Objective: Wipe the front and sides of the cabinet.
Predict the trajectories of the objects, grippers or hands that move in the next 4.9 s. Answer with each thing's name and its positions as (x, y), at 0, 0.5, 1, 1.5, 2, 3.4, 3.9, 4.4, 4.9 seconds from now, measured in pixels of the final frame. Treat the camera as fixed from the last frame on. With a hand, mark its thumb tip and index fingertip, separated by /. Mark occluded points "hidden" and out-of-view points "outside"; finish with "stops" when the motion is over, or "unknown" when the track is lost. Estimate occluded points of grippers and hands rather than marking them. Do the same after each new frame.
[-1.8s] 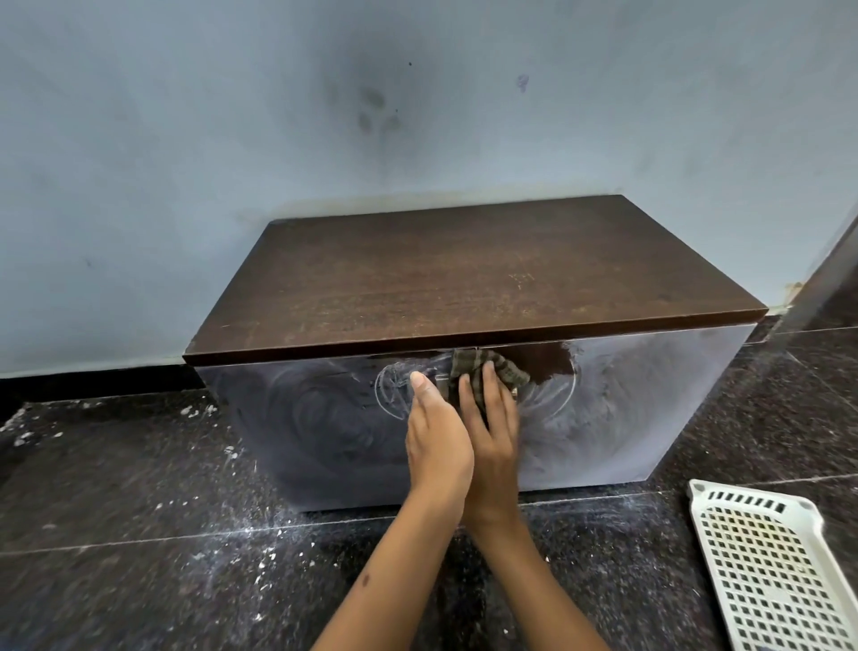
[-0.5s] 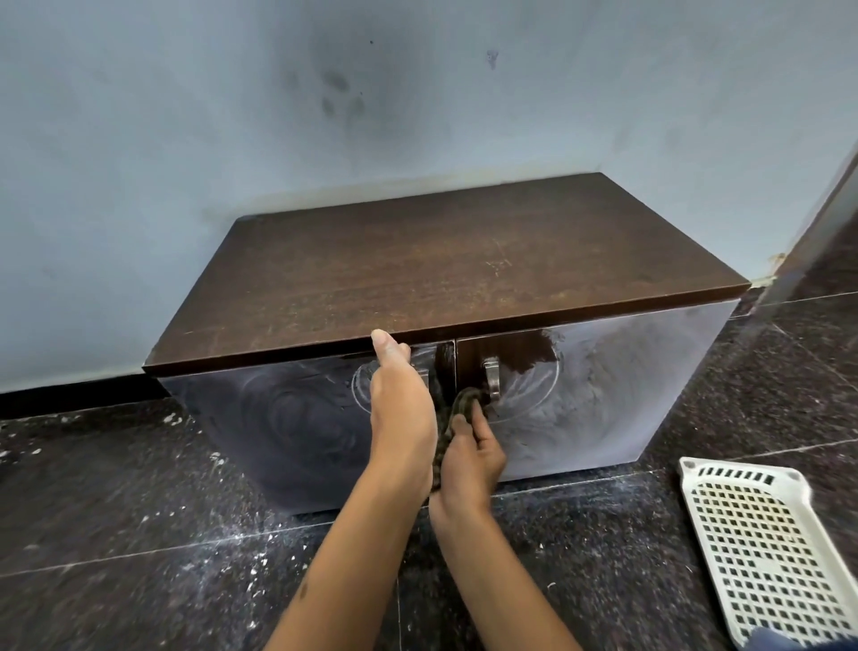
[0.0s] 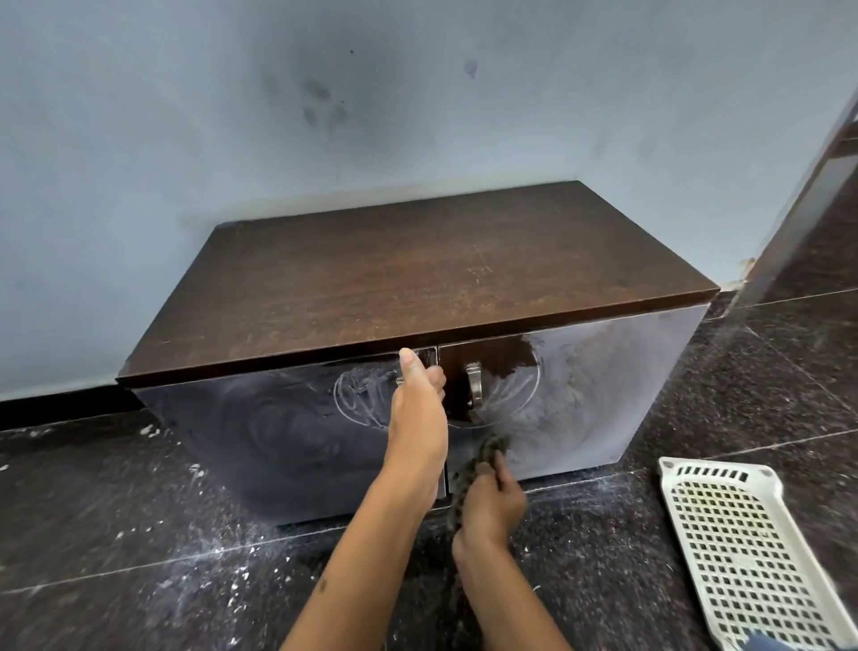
olive checked cleaning cloth: (480, 459) (505, 407) (540, 404) (571, 348) (571, 339) (670, 327) (671, 329) (686, 329) (683, 326)
left hand: (406, 352)/(440, 365) (441, 363)/(460, 378) (450, 363)/(463, 375) (460, 364)/(467, 374) (457, 364)/(467, 373) (461, 361)/(469, 372) (463, 364)/(468, 374) stops
right hand: (482, 465)/(494, 447) (486, 441)/(491, 408) (513, 431)/(533, 399) (533, 380)/(552, 347) (527, 371)/(551, 336) (643, 338)/(684, 316) (638, 338)/(682, 318) (652, 337)/(698, 317) (652, 337)/(703, 314)

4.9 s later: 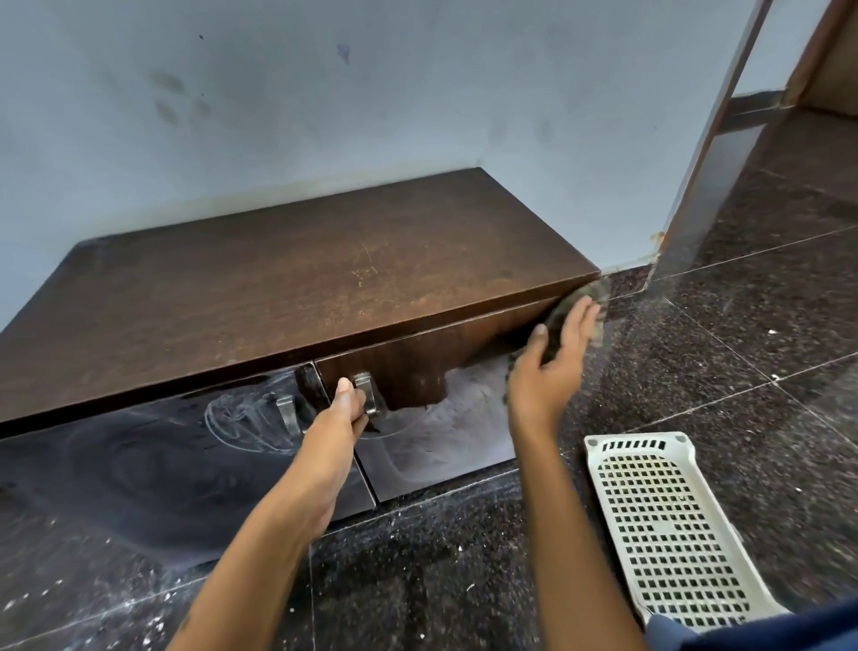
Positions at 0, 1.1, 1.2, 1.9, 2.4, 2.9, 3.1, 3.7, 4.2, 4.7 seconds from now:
olive checked cleaning cloth: (571, 311) (500, 389) (502, 388) (415, 376) (417, 396) (398, 412) (411, 428) (323, 440) (380, 444) (364, 436)
left hand: (347, 378)/(364, 385) (340, 380)/(361, 387) (341, 382)/(362, 387) (337, 381)/(363, 385) (332, 379)/(361, 386) (299, 371)/(340, 384) (300, 372)/(343, 386) (259, 369)/(309, 383) (225, 382)/(284, 394) (284, 375)/(326, 388)
right hand: (543, 325)/(589, 297) (484, 381)/(531, 364) (488, 378)/(532, 368) (372, 389)/(431, 356) (390, 396)/(449, 368) (352, 431)/(404, 389) (402, 500)/(389, 427) (276, 469)/(324, 415) (371, 514)/(367, 444) (321, 444)/(384, 417)

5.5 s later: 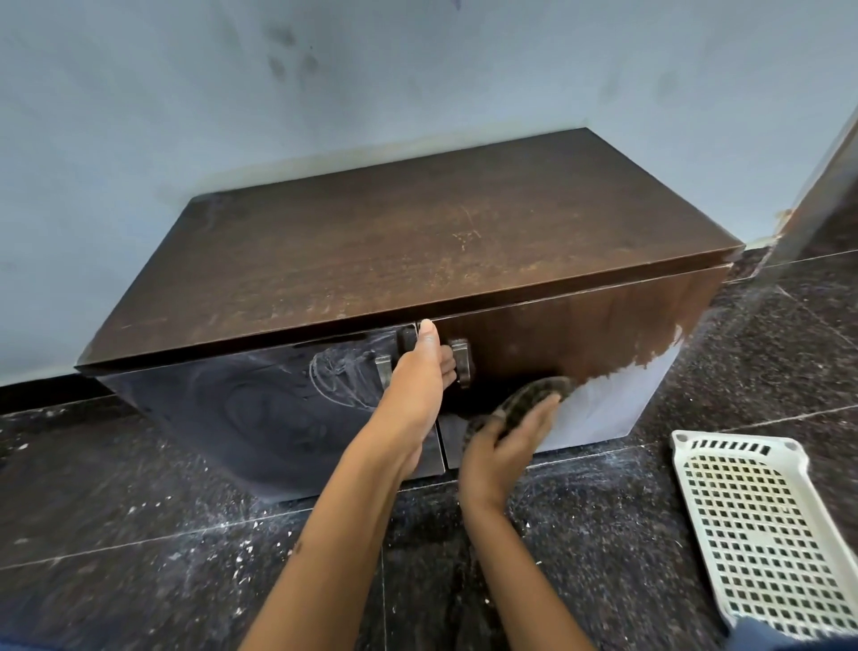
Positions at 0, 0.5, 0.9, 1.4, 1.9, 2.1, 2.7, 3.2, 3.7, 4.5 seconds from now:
olive checked cleaning cloth: (523, 401) (511, 371) (526, 358) (521, 344) (578, 415) (537, 398) (519, 400) (522, 403) (570, 395) (588, 370)
left hand: (428, 323)/(451, 360) (425, 326)/(448, 345) (431, 327)/(447, 345) (434, 330)/(449, 349) (433, 333)/(446, 348) (437, 334)/(449, 351) (454, 341)/(450, 356) (459, 336)/(451, 356) (467, 340)/(459, 353) (462, 334)/(489, 374)
right hand: (498, 409)/(555, 389) (506, 419)/(479, 377) (503, 391)/(480, 363) (503, 383)/(485, 345) (562, 440)/(603, 403) (527, 401)/(568, 382) (502, 394)/(552, 400) (526, 402)/(559, 395) (597, 377)/(570, 367) (590, 364)/(637, 363)

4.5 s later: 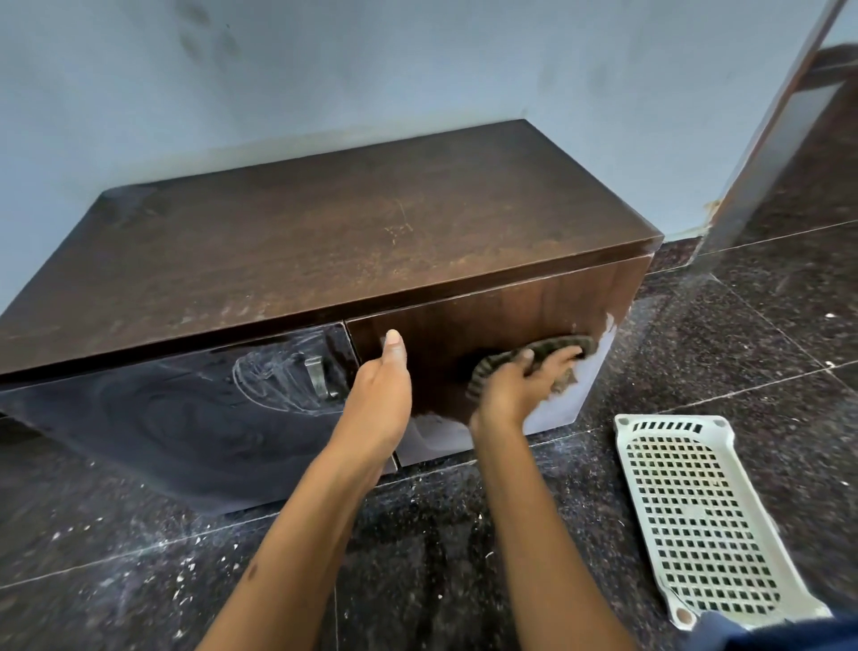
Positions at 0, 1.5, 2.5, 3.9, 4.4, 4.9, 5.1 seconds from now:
olive checked cleaning cloth: (530, 361) (566, 328) (550, 368) (543, 405) (538, 413) (553, 401) (573, 373)
left hand: (392, 331)/(423, 371) (436, 397)/(406, 336) (429, 405)/(407, 342) stops
right hand: (531, 355)/(576, 352) (551, 336)/(607, 313) (537, 373)/(586, 356) (545, 406)/(586, 395) (532, 417)/(578, 404) (542, 405)/(589, 391) (553, 392)/(600, 371)

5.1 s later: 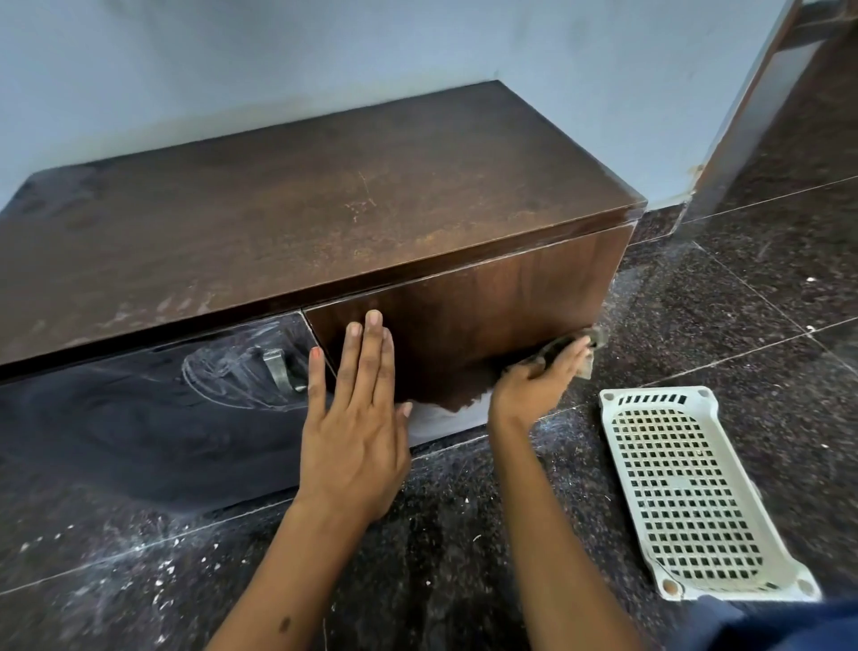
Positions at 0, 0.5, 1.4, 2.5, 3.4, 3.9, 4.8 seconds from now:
olive checked cleaning cloth: (556, 352) (541, 378) (517, 416) (493, 403) (489, 424) (484, 421) (416, 434)
left hand: (400, 399)/(376, 330) (406, 395)/(376, 330) (398, 396)/(378, 331) (398, 400)/(376, 333) (370, 417)/(360, 347) stops
right hand: (536, 372)/(584, 348) (534, 385)/(575, 370) (524, 423)/(547, 406) (488, 408)/(525, 394) (494, 431)/(515, 415) (488, 429)/(499, 415) (430, 433)/(436, 417)

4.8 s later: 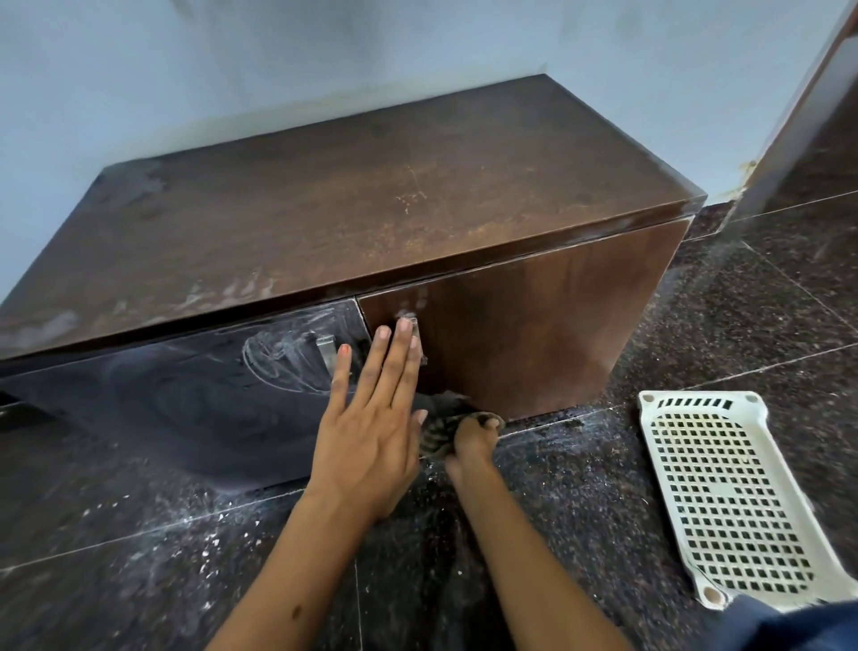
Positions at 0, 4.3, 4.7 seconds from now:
olive checked cleaning cloth: (450, 427) (438, 437) (470, 382)
left hand: (418, 404)/(406, 337) (398, 405)/(372, 344) (406, 403)/(378, 346)
right hand: (464, 426)/(470, 411) (448, 433)/(468, 424) (413, 396)/(463, 369)

